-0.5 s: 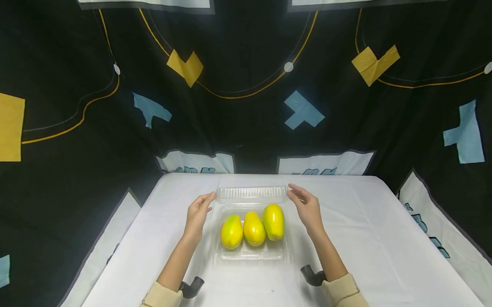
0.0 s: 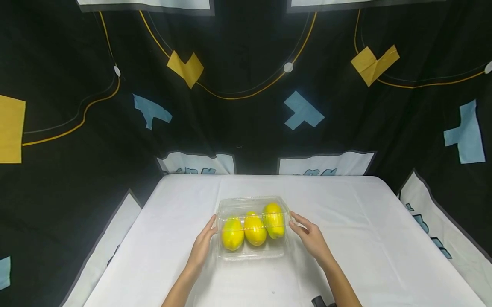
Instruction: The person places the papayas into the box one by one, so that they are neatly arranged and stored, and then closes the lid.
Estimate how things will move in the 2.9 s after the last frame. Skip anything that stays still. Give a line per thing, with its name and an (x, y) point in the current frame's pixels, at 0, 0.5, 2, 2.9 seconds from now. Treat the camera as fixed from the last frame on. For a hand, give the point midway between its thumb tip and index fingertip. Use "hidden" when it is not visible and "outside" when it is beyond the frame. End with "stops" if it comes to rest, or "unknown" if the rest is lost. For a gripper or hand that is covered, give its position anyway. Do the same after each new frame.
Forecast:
clear plastic clamshell box lid: (253, 212) (253, 220) (253, 227) (254, 228)
left hand: (210, 219) (211, 229) (213, 239) (212, 240)
right hand: (284, 216) (284, 228) (284, 237) (284, 237)

